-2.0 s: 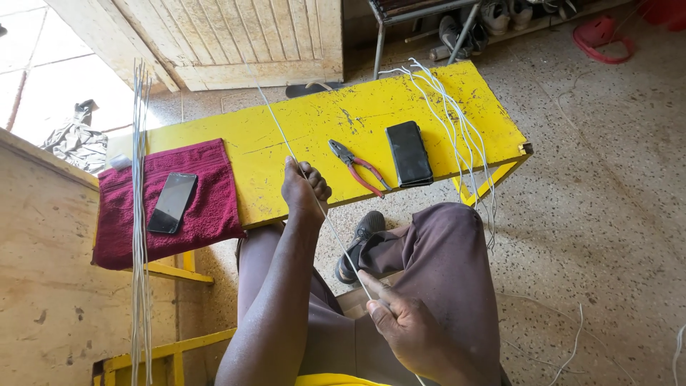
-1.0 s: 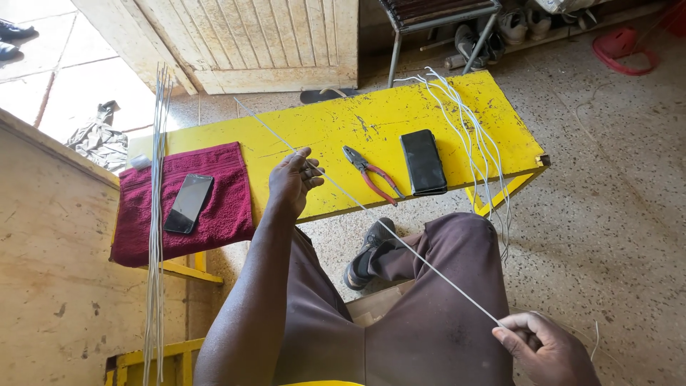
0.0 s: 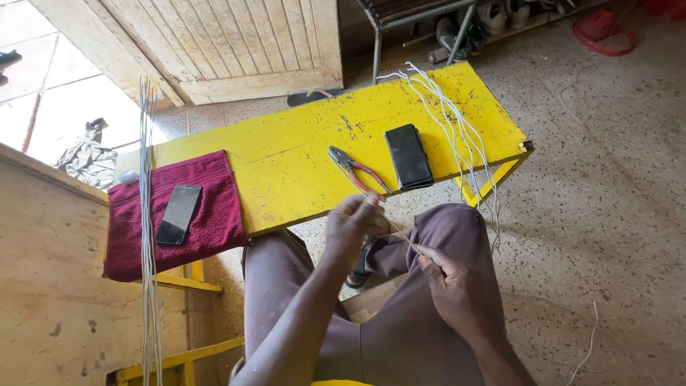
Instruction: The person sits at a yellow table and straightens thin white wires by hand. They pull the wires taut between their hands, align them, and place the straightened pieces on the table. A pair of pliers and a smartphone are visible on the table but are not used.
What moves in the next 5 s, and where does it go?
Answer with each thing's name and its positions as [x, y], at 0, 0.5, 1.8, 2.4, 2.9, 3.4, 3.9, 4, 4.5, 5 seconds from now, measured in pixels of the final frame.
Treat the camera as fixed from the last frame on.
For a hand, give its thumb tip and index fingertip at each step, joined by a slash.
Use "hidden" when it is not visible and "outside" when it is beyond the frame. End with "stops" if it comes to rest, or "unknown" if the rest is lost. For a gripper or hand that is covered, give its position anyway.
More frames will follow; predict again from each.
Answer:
straight thin white wire: [399, 233] [413, 234] [372, 238] [107, 205] [142, 217] hidden hidden hidden hidden hidden
bundle of straight wires: [147, 234] [147, 234] [147, 234] [147, 234] [147, 234] [149, 226] [145, 221] stops
left hand: [375, 200]/[380, 210] [336, 175]/[342, 169] [346, 242]/[360, 222] [84, 172]/[104, 163] [141, 196]/[150, 207] [157, 199]/[144, 192] [158, 208]/[147, 206] [154, 214]/[142, 210] [190, 211]/[190, 208] [326, 219]/[328, 215]
right hand: [422, 261]/[414, 245] [449, 271]/[444, 253] [392, 253]/[381, 233] [375, 272]/[379, 242] [378, 281]/[376, 267] [377, 278]/[376, 267] [389, 264]/[383, 261] [394, 259]/[386, 258] [486, 187]/[486, 183] [501, 175]/[499, 169]

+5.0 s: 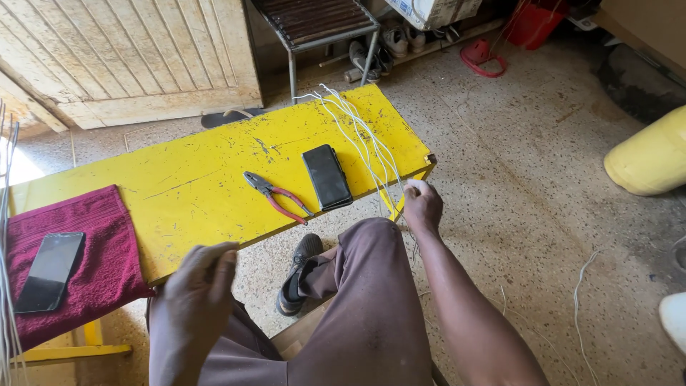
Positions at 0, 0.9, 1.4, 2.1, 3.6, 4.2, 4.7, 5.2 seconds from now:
wavy thin white wire: hidden [398, 176] [393, 173] [413, 138] [246, 303] [274, 308] [294, 298] [318, 311]
left hand: [234, 258]/[238, 252] [283, 264]/[290, 259] [273, 267]/[282, 262] [274, 263]/[287, 261] [151, 212]/[173, 229] [190, 221]/[204, 229] [241, 234]/[266, 251] [262, 241]/[277, 249]
right hand: [410, 189]/[408, 184] [392, 207]/[394, 207] [394, 197]/[393, 196] [427, 168]/[419, 167] [376, 326]/[392, 341] [349, 346]/[347, 355] [300, 310]/[293, 285] [316, 320]/[318, 294]

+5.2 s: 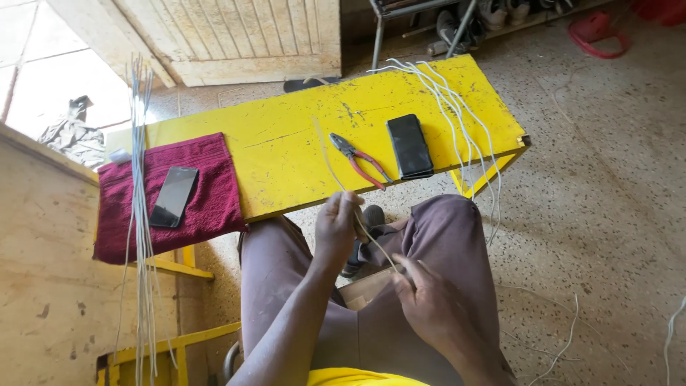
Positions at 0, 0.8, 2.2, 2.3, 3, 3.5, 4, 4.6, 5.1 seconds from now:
wavy thin white wire: [394, 268] [398, 292] [418, 302] [417, 304] [420, 304] [445, 288] [459, 292] [462, 291] [454, 297]
left hand: [351, 195]/[363, 205] [328, 166]/[340, 190] [345, 190]/[332, 174] [344, 191]/[334, 176] [324, 177]/[342, 191] [329, 184]/[342, 193] [324, 184]/[338, 195] [326, 185]/[339, 197] [328, 175]/[349, 182]
right hand: [393, 275]/[394, 254] [401, 296]/[379, 263] [417, 303]/[398, 274] [416, 307]/[397, 277] [422, 307]/[402, 276] [434, 289]/[462, 305] [427, 287]/[456, 302] [429, 285]/[454, 301] [416, 287]/[449, 307]

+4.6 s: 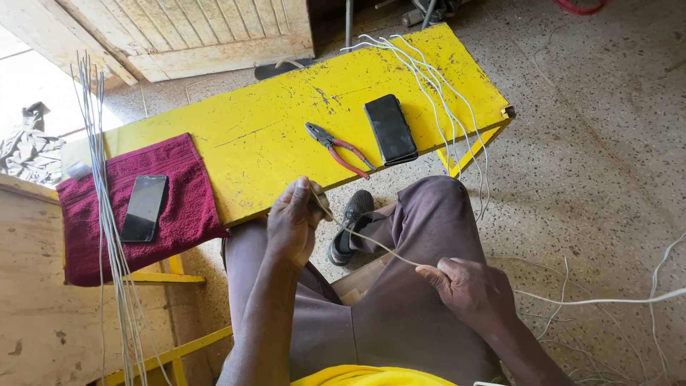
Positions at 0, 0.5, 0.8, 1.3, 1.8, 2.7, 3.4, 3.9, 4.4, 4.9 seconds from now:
wavy thin white wire: [456, 278] [447, 285] [447, 288] [445, 288] [423, 290] [431, 298] [435, 297] [431, 296] [411, 275] [423, 277]
left hand: [304, 181]/[320, 193] [304, 171]/[329, 176] [319, 183]/[328, 166] [320, 182]/[323, 169] [292, 158]/[306, 191] [327, 173]/[327, 178] [313, 170]/[323, 166] [312, 172]/[323, 174] [282, 151]/[314, 179] [302, 140]/[336, 164]
right hand: [422, 272]/[448, 286] [408, 277]/[443, 294] [408, 280]/[440, 299] [408, 277]/[438, 300] [394, 281]/[380, 253] [406, 286]/[386, 252] [410, 286]/[389, 256] [406, 285]/[386, 256] [399, 270]/[382, 248] [401, 263]/[385, 237]

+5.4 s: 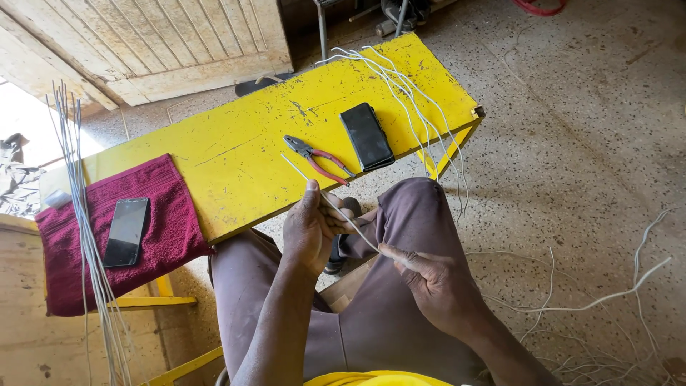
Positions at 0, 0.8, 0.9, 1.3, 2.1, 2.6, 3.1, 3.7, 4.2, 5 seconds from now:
wavy thin white wire: [434, 276] [415, 275] [406, 279] [393, 303] [401, 294] [405, 260] [387, 270] [382, 276] [380, 272] [379, 260]
left hand: [312, 184]/[341, 203] [270, 176]/[292, 194] [270, 178]/[286, 203] [265, 179]/[280, 207] [252, 180]/[272, 177] [243, 172]/[286, 182] [205, 151]/[242, 177] [201, 157]/[249, 179] [228, 162]/[267, 184] [316, 193]/[348, 212]
right hand: [397, 265]/[382, 244] [403, 279]/[395, 264] [399, 282]/[379, 255] [381, 299]/[360, 271] [398, 299]/[376, 273] [400, 256]/[386, 245] [392, 275]/[378, 255] [390, 287]/[377, 269] [382, 281]/[372, 258] [387, 265]/[374, 252]

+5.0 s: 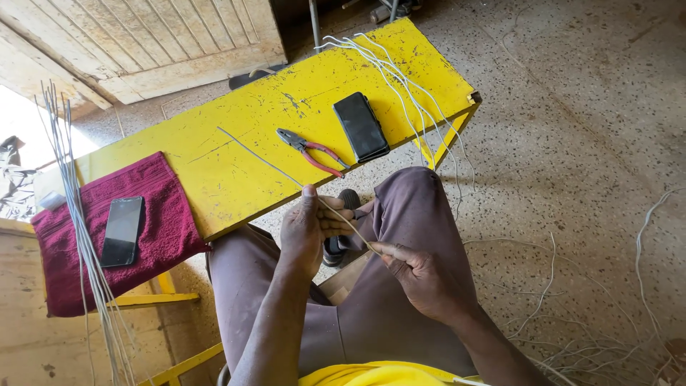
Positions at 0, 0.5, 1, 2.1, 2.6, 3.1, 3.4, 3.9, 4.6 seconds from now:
wavy thin white wire: [375, 252] [378, 249] [397, 256] [399, 263] [408, 252] [402, 258] [405, 270] [390, 278] [370, 246]
left hand: [309, 186]/[342, 204] [308, 188]/[343, 203] [266, 182]/[287, 189] [273, 184]/[303, 190] [244, 178]/[271, 192] [245, 177]/[264, 197] [244, 175]/[270, 201] [219, 179]/[247, 195] [227, 168]/[251, 191]
right hand: [382, 257]/[370, 243] [387, 251]/[374, 245] [425, 274]/[418, 277] [423, 271]/[435, 272] [499, 239]/[488, 211] [585, 278]/[489, 272] [571, 293]/[488, 290] [543, 279]/[474, 304] [509, 224]/[551, 201]

